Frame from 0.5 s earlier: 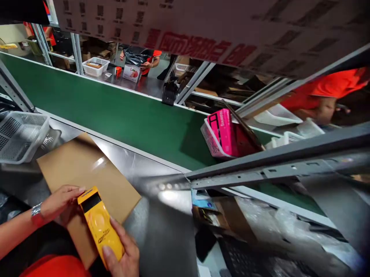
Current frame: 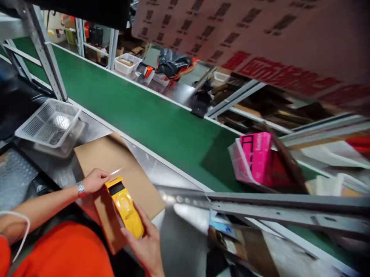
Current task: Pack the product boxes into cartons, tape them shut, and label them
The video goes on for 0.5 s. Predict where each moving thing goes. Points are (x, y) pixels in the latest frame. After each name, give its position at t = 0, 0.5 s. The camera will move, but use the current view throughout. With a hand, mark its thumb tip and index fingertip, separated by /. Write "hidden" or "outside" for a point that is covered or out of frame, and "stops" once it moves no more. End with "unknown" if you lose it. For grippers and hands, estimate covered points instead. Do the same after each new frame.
yellow tape dispenser: (125, 208) (131, 201)
left hand: (117, 179)/(107, 186) (95, 125)/(92, 131)
right hand: (123, 225)/(131, 202) (132, 212)/(141, 197)

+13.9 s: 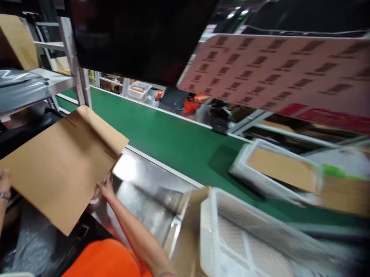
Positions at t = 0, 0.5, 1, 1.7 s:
white plastic basket with label: (272, 242) (272, 242) (272, 242) (254, 269)
white basket with pink box: (97, 194) (102, 188) stops
flat cardboard carton blank: (64, 165) (95, 166) (132, 167) (132, 167)
right hand: (95, 183)/(100, 171) (103, 206)/(105, 193) outside outside/(242, 259)

